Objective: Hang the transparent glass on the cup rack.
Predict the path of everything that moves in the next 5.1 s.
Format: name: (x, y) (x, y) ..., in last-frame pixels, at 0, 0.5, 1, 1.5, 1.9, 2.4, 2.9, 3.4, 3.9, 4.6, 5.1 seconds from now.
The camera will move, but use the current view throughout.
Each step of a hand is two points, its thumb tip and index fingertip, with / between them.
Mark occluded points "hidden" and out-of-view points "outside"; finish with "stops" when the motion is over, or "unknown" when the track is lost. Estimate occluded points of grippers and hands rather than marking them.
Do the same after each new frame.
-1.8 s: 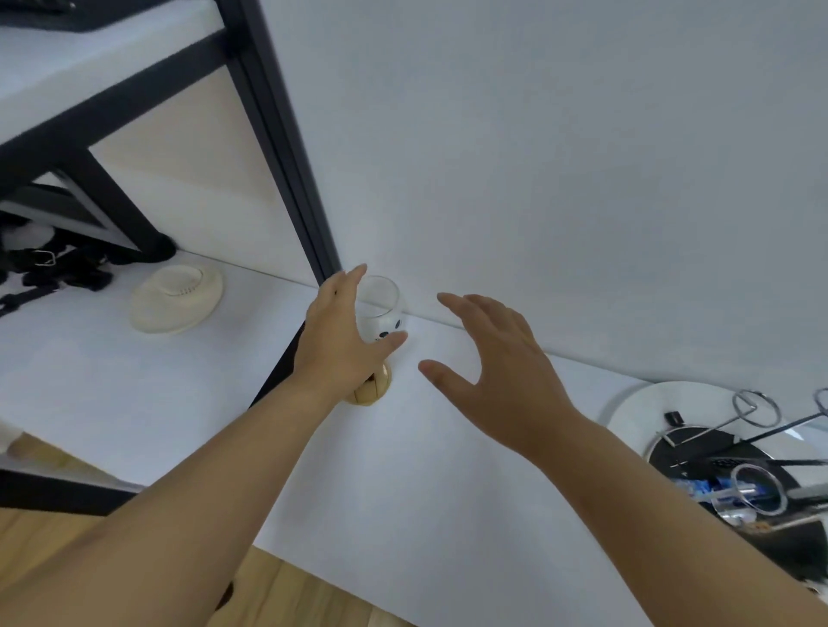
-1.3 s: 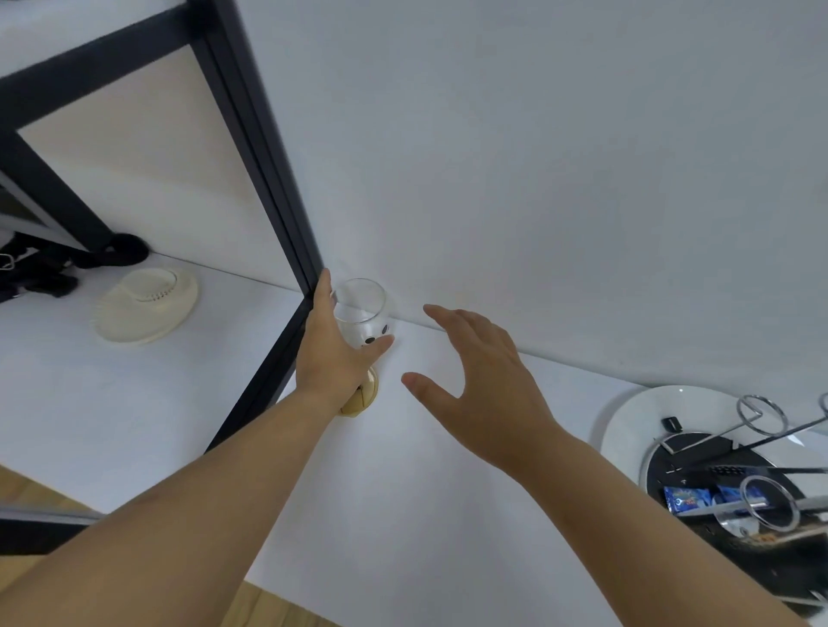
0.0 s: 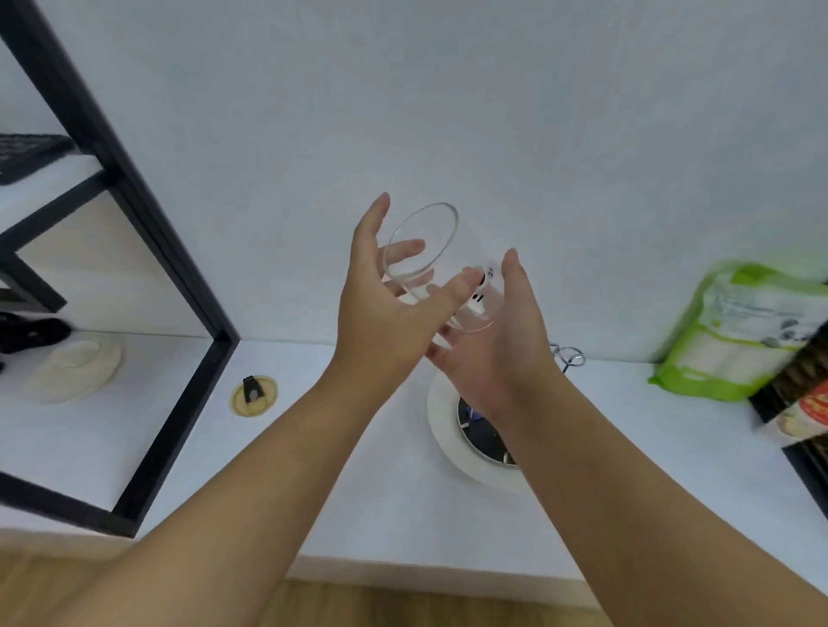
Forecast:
transparent glass with panda print: (444, 266) (694, 351) (707, 415) (671, 410) (653, 418) (580, 418) (542, 433) (536, 435) (538, 442) (500, 417) (492, 409)
chrome cup rack with round base: (489, 427) (489, 427) (529, 421) (534, 422) (537, 425) (539, 428) (528, 424) stops
left hand: (479, 276)/(392, 195) (567, 360)/(542, 306) (535, 442)/(536, 420) (560, 429)/(549, 414) (545, 438)/(536, 419) (454, 397)/(459, 375) (479, 405)/(482, 383) (488, 411)/(483, 383) (487, 387)/(472, 359) (498, 415)/(489, 379) (491, 408)/(484, 372)
right hand: (500, 253)/(454, 266) (709, 321)/(623, 327) (735, 377)/(674, 381) (712, 370)/(677, 372) (680, 370)/(661, 363) (536, 415)/(552, 351) (516, 436)/(524, 380) (510, 442)/(522, 386) (521, 456)/(546, 375) (546, 454)/(571, 378) (541, 454)/(569, 383)

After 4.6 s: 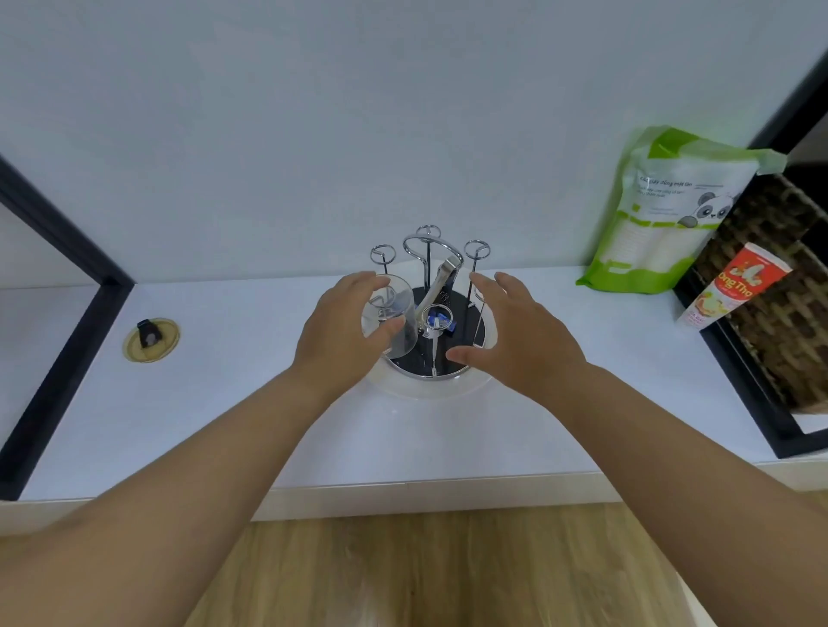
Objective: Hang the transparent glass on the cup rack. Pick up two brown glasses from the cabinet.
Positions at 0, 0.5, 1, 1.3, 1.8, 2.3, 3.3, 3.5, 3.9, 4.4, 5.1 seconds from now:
left hand: (397, 318)/(387, 283) (390, 312)/(382, 276) (388, 313)/(380, 271) (392, 299)/(389, 257) unknown
right hand: (449, 353)/(476, 272) (445, 353)/(475, 279) (444, 356)/(478, 277) (458, 346)/(496, 258) unknown

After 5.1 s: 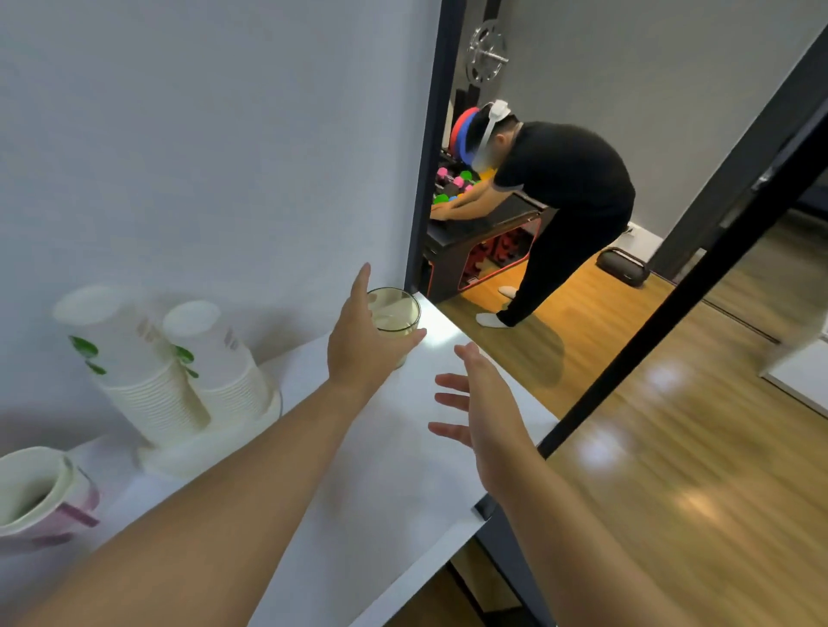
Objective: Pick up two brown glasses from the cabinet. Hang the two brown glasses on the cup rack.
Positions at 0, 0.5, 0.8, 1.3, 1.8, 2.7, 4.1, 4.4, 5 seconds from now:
light brown glass: (392, 323) (421, 316) (450, 416) hidden hidden hidden hidden hidden hidden
left hand: (429, 329)/(368, 265) (481, 317)/(384, 209) (583, 404)/(365, 172) unknown
right hand: (466, 345)/(455, 354) (478, 340)/(448, 354) (494, 367)/(411, 382) unknown

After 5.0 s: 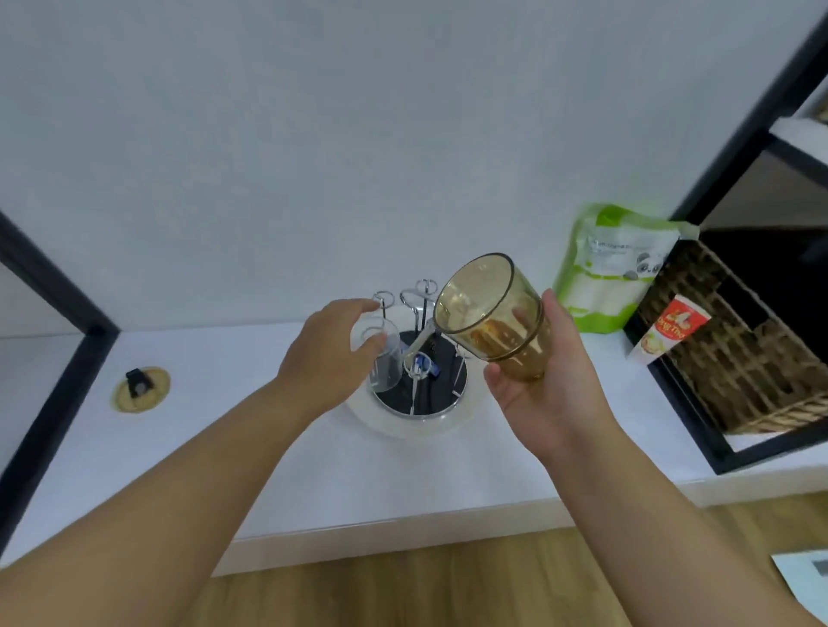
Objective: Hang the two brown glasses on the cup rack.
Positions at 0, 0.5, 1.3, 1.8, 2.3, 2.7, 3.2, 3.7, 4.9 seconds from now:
transparent glass with panda print: (380, 354) (382, 354) (394, 373) (380, 362) (378, 359) (376, 359) (375, 359) (390, 308) (390, 308)
light brown glass: (495, 315) (486, 384) (482, 357) (434, 370) (415, 381) (410, 383) (410, 382) (419, 382) (396, 370)
left hand: (383, 331)/(375, 302) (390, 347)/(380, 316) (405, 373)/(390, 334) (393, 362)/(378, 324) (385, 360)/(372, 319) (383, 361)/(373, 322) (382, 358)/(373, 320) (408, 383)/(385, 334) (390, 348)/(376, 316)
right hand: (538, 292)/(508, 310) (523, 362)/(501, 376) (461, 343)/(481, 301) (405, 367)/(415, 313) (392, 390)/(398, 325) (392, 394)/(400, 342) (388, 397)/(402, 345) (448, 356)/(456, 323) (427, 373)/(436, 356)

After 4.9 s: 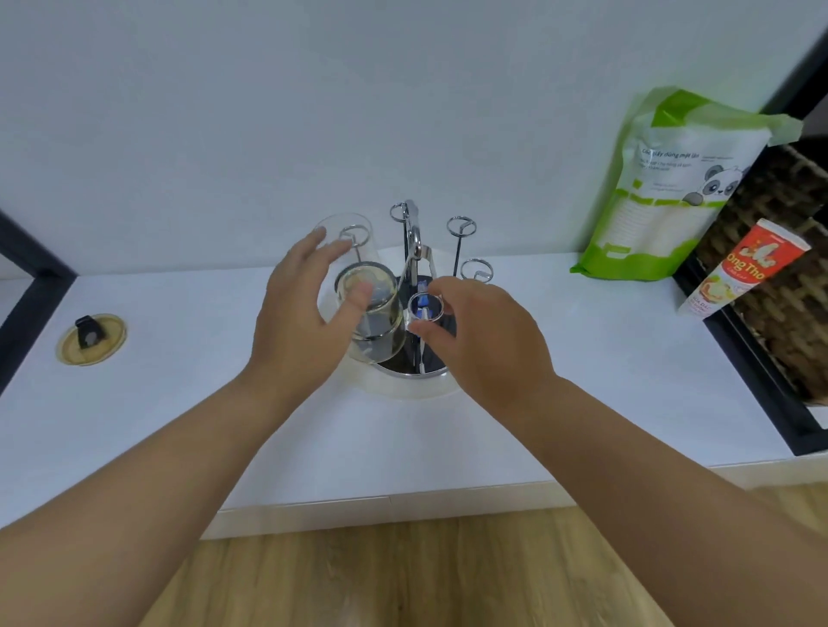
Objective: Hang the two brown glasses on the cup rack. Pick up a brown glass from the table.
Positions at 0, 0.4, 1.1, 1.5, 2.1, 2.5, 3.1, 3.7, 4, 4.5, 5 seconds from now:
light brown glass: (370, 308) (356, 290) (346, 289) (351, 288) hidden hidden hidden hidden hidden hidden hidden
left hand: (363, 280)/(349, 240) (363, 296)/(356, 256) (352, 283)/(349, 251) (370, 304)/(371, 276) unknown
right hand: (414, 314)/(429, 294) (429, 312)/(449, 275) (448, 304)/(451, 280) (439, 303)/(449, 254) outside unknown

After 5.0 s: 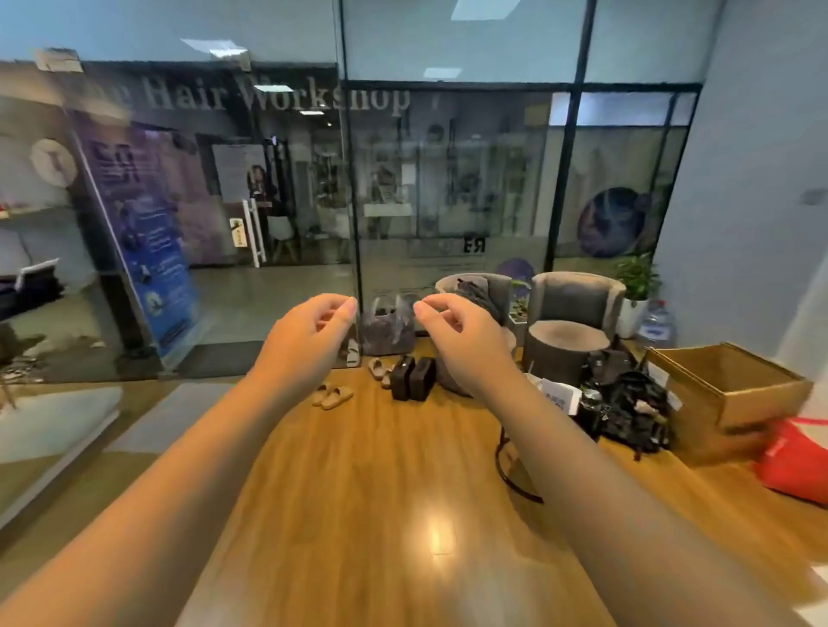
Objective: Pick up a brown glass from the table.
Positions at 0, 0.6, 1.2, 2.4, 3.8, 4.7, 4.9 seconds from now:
dark amber-brown glass: hidden (548, 417) (548, 417) (548, 417) (563, 377) (520, 248) (467, 234)
left hand: (353, 300)/(361, 306) (511, 245)/(517, 248) (562, 258)/(564, 260) (556, 398)/(548, 386) (570, 383)/(565, 367) (537, 241)/(523, 226) (481, 210)/(465, 207)
right hand: (419, 302)/(417, 303) (552, 249)/(563, 245) (582, 263)/(587, 262) (570, 385)/(569, 387) (579, 383)/(573, 389) (523, 244)/(510, 246) (469, 227)/(454, 231)

